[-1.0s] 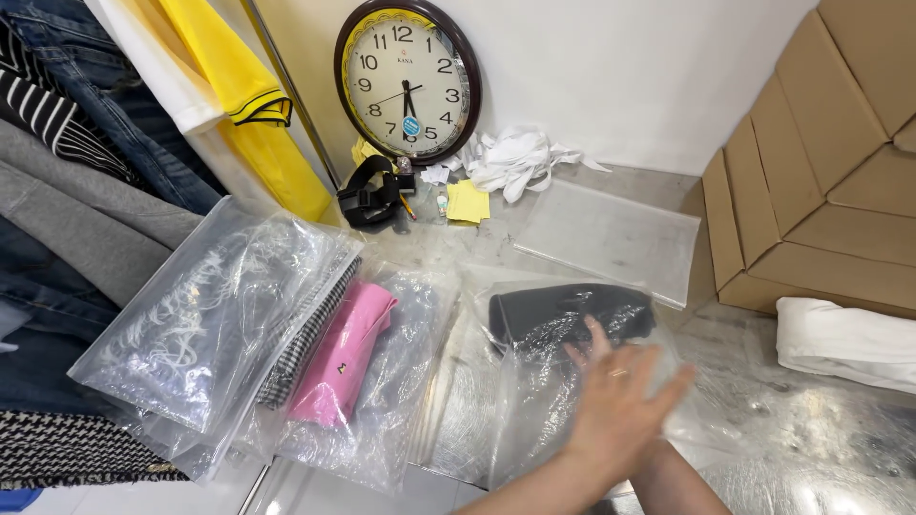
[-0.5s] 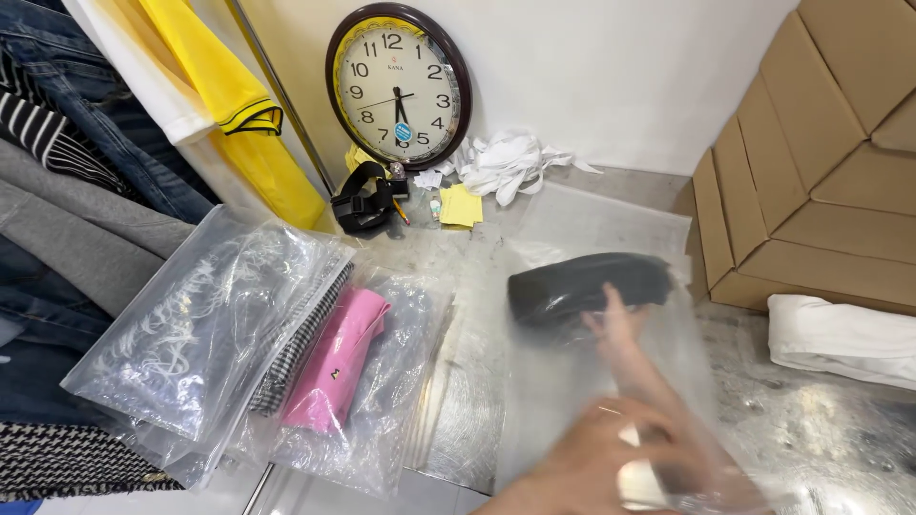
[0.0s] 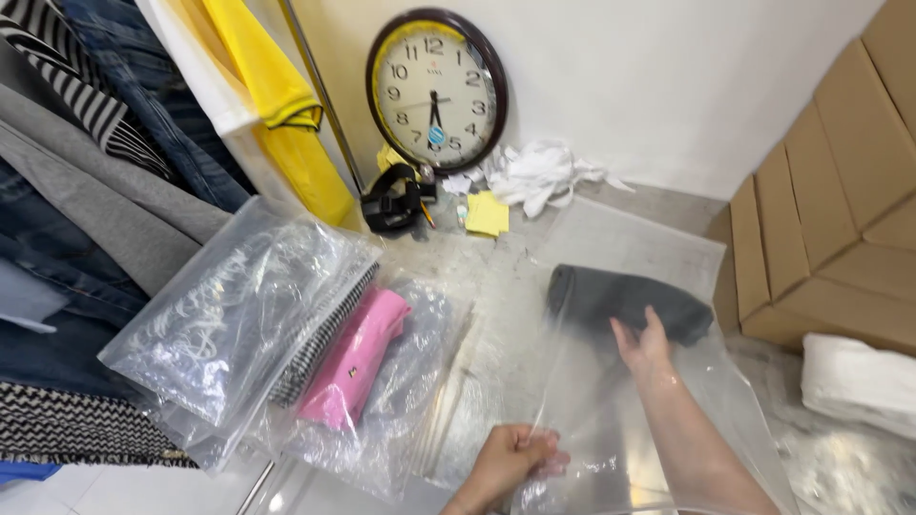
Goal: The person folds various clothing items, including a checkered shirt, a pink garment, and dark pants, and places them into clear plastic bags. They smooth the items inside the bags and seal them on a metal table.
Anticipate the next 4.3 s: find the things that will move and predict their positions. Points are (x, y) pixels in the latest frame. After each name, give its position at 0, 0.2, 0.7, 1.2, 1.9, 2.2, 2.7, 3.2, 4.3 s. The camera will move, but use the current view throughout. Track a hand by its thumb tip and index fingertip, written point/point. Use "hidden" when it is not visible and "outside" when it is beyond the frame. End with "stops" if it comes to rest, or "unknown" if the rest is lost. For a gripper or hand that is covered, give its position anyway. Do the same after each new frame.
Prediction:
clear plastic zip bag: (637, 408) (629, 390) (622, 419) (625, 423) (630, 434) (634, 437) (640, 439) (659, 444) (639, 424)
left hand: (556, 438)/(556, 445) (552, 456)/(547, 441) (545, 510)/(539, 499) outside outside outside outside outside (536, 451)/(568, 421)
right hand: (650, 303)/(641, 313) (651, 291)/(631, 301) (693, 506)/(729, 475) outside outside outside outside outside (760, 478)/(709, 439)

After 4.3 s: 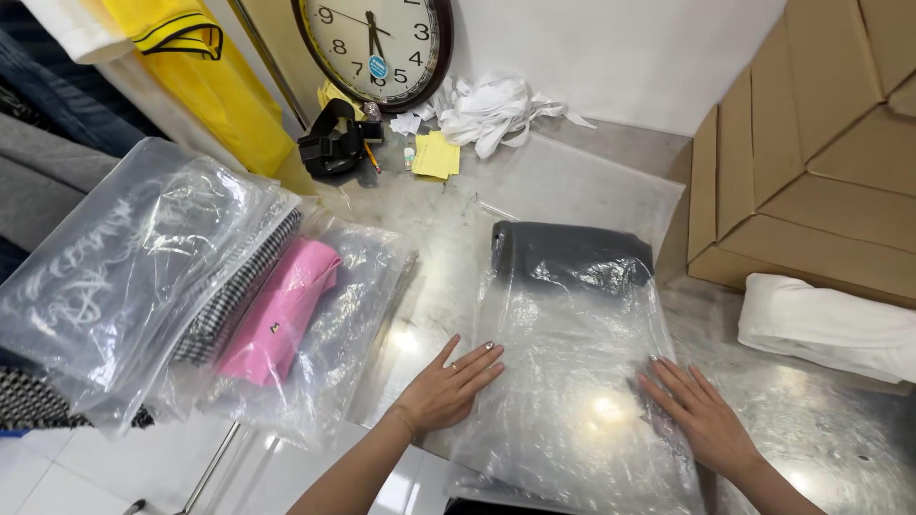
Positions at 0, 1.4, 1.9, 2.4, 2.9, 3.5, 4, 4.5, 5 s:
rolled dark pants: (571, 257) (571, 257) (571, 257) (571, 257) (571, 257) (571, 257) (568, 325) (570, 348) (572, 345)
clear plastic zip bag: (575, 365) (590, 363) (580, 366) (571, 363) (570, 368) (566, 355) (567, 366) (573, 356) (572, 344)
left hand: (473, 394)/(504, 364) (473, 329)/(516, 319) (474, 357)/(469, 329) (498, 381)/(470, 371) (450, 394)/(442, 394) (479, 388)/(506, 358) (458, 368)/(435, 372) (462, 326)/(454, 361) (570, 310)/(556, 267)
right hand: (689, 410)/(641, 377) (705, 357)/(693, 350) (732, 415)/(678, 360) (672, 393)/(685, 400) (682, 422)/(686, 421) (666, 403)/(632, 368) (665, 415)/(657, 441) (676, 409)/(666, 430) (578, 330)/(604, 291)

